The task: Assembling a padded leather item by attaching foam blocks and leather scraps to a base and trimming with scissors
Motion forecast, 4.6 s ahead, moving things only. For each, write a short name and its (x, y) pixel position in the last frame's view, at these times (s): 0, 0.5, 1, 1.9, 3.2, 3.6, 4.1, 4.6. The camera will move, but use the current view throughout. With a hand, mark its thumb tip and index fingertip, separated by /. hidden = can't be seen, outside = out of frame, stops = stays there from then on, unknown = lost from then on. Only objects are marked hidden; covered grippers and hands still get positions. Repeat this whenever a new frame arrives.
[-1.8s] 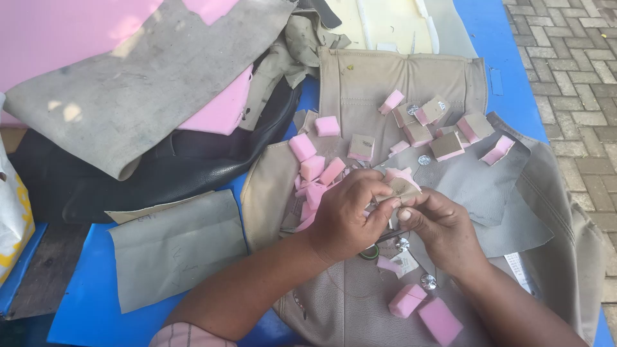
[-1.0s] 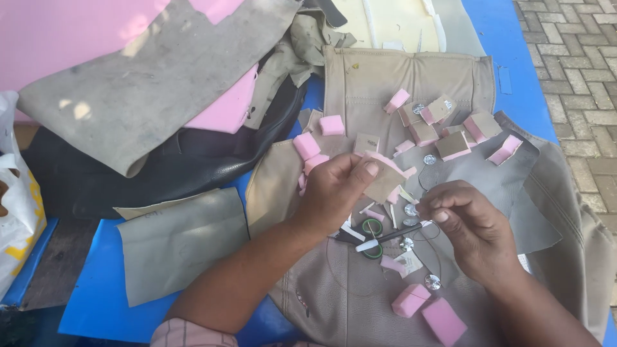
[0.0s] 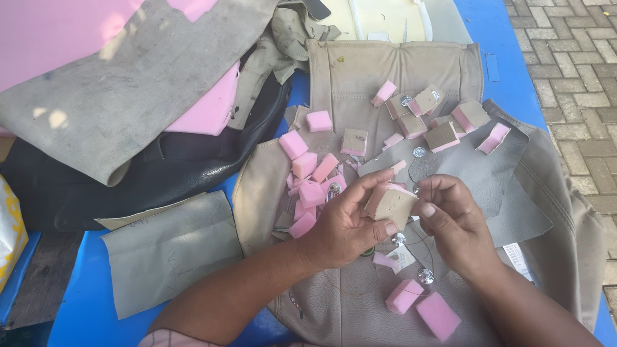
beige leather and pink foam pad: (390, 204) (385, 199) (383, 199) (381, 199) (393, 207) (393, 202) (379, 195) (385, 187)
sewing needle with thread: (417, 195) (404, 208) (402, 211) (399, 214) (401, 209) (403, 212) hidden hidden
left hand: (392, 229)/(391, 175) (384, 221)/(382, 171) (384, 220)/(380, 171) (384, 210)/(385, 168) (377, 202)/(388, 187) (371, 206)/(389, 192) (376, 198)/(383, 166) (381, 192)/(389, 172)
right hand: (426, 207)/(419, 187) (422, 218)/(423, 209) (420, 219)/(422, 216) (401, 212)/(403, 212) (412, 207)/(407, 208) (408, 213)/(405, 213) (388, 203)/(384, 200) (396, 187)/(383, 176)

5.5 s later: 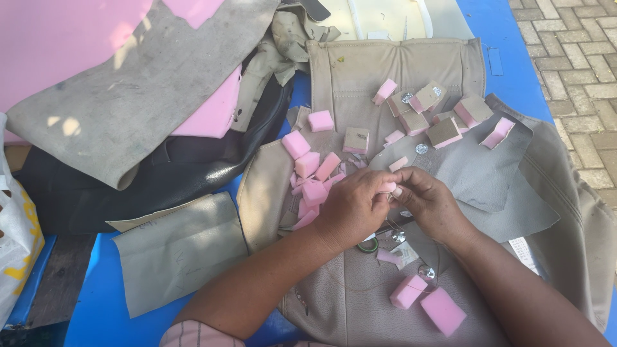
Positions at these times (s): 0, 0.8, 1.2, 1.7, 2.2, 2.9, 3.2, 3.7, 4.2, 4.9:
beige leather and pink foam pad: (388, 189) (383, 186) (379, 188) (379, 188) (380, 183) (311, 119) (378, 172) (398, 203) (390, 199) (393, 194)
left hand: (384, 190)/(393, 175) (380, 189)/(390, 172) (381, 194)/(388, 175) (381, 194)/(389, 179) (383, 187)/(390, 170) (301, 130)/(294, 107) (363, 176)/(364, 146) (389, 211)/(393, 182) (386, 203)/(383, 173) (394, 211)/(383, 174)
right hand: (394, 187)/(388, 183) (390, 185)/(385, 183) (390, 188)/(388, 186) (389, 187)/(389, 189) (392, 181)/(390, 176) (409, 187)/(406, 187) (414, 183)/(412, 157) (398, 213)/(396, 197) (396, 229)/(411, 189) (400, 215)/(406, 181)

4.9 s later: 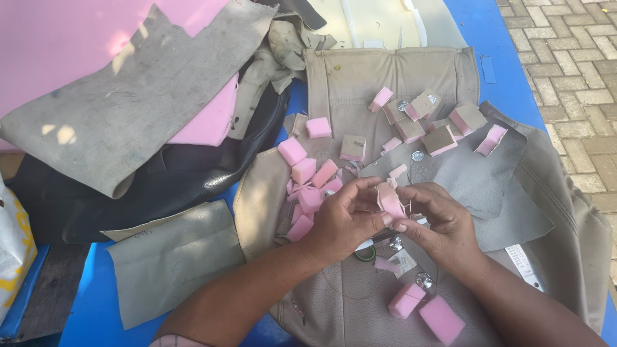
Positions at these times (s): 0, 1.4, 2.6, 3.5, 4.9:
beige leather and pink foam pad: (389, 201) (386, 214) (392, 211) (364, 179) (366, 188)
sewing needle with thread: hidden hidden hidden (401, 210) (389, 212)
left hand: (391, 219)/(380, 181) (387, 211)/(385, 201) (383, 220)/(394, 181) (362, 190)/(359, 156) (374, 197)/(366, 163)
right hand: (397, 222)/(402, 188) (392, 228)/(390, 214) (408, 211)/(396, 204) (409, 224)/(405, 215) (393, 220)/(390, 217)

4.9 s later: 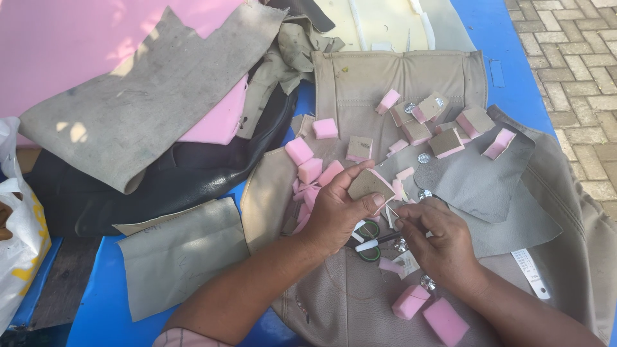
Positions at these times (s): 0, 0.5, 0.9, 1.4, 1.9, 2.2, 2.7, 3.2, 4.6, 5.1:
beige leather and pink foam pad: (372, 188) (380, 192) (382, 192) (378, 184) (376, 184) (378, 189) (392, 203) (392, 184) (394, 189) (381, 184)
sewing needle with thread: (394, 212) (393, 210) (390, 206) (386, 201) (389, 205) (389, 199) (391, 189) (392, 180) hidden (378, 184)
left hand: (380, 197)/(373, 164) (381, 198)/(380, 164) (374, 205)/(371, 166) (370, 184)/(367, 154) (379, 193)/(376, 171) (387, 201)/(383, 181) (397, 209)/(398, 196) (386, 190)/(383, 170) (394, 205)/(384, 197) (385, 189)/(378, 179)
right hand: (398, 220)/(396, 217) (399, 210)/(395, 205) (399, 208)/(396, 207) (390, 209)/(390, 202) (394, 214)/(391, 212) (396, 216)/(390, 219) (399, 217)/(392, 207) (392, 216)/(389, 208) (402, 198)/(403, 203) (389, 199)/(392, 196)

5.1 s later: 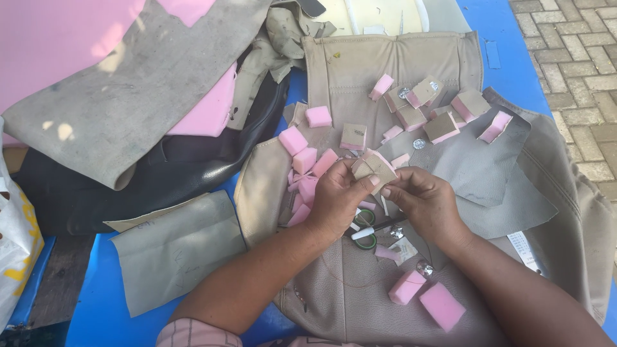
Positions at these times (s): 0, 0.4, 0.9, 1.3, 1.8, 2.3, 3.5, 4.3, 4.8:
beige leather and pink foam pad: (374, 171) (375, 172) (279, 117) (363, 167) (378, 181) (375, 180) (373, 177) (385, 180) (387, 178)
sewing needle with thread: (372, 171) (393, 187) (385, 201) (407, 170) (390, 195) (390, 201) (383, 193) (388, 192) (388, 186)
left hand: (379, 175)/(371, 165) (371, 175)/(362, 167) (271, 120)/(268, 120) (358, 174)/(356, 140) (379, 199)/(382, 168) (373, 197)/(379, 168) (372, 194)/(367, 168) (376, 188)/(372, 187) (377, 183)/(371, 191)
right hand: (382, 185)/(386, 182) (389, 190)/(386, 191) (390, 195)/(387, 194) (412, 200)/(406, 187) (404, 222)/(398, 199) (403, 223)/(394, 204) (389, 214)/(383, 210) (391, 205)/(386, 207) (388, 207)/(381, 208)

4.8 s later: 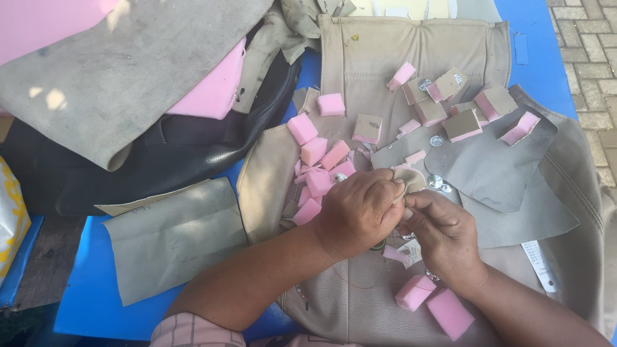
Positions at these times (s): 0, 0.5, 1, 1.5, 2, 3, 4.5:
beige leather and pink foam pad: (409, 181) (406, 178) (401, 173) (334, 119) (399, 188) (426, 219) hidden
sewing needle with thread: (405, 188) (405, 182) (405, 176) (395, 199) (416, 195) (476, 183) (425, 191)
left hand: (397, 186)/(390, 194) (396, 182)/(393, 195) (401, 185)/(383, 146) (326, 122)/(324, 123) (388, 182)/(393, 170) (423, 220)/(444, 210) (402, 179)/(408, 169)
right hand: (404, 210)/(396, 211) (404, 202)/(399, 206) (415, 193)/(407, 193) (393, 219)/(382, 218) (421, 189)/(410, 172) (510, 186)/(506, 180) (439, 197)/(436, 190)

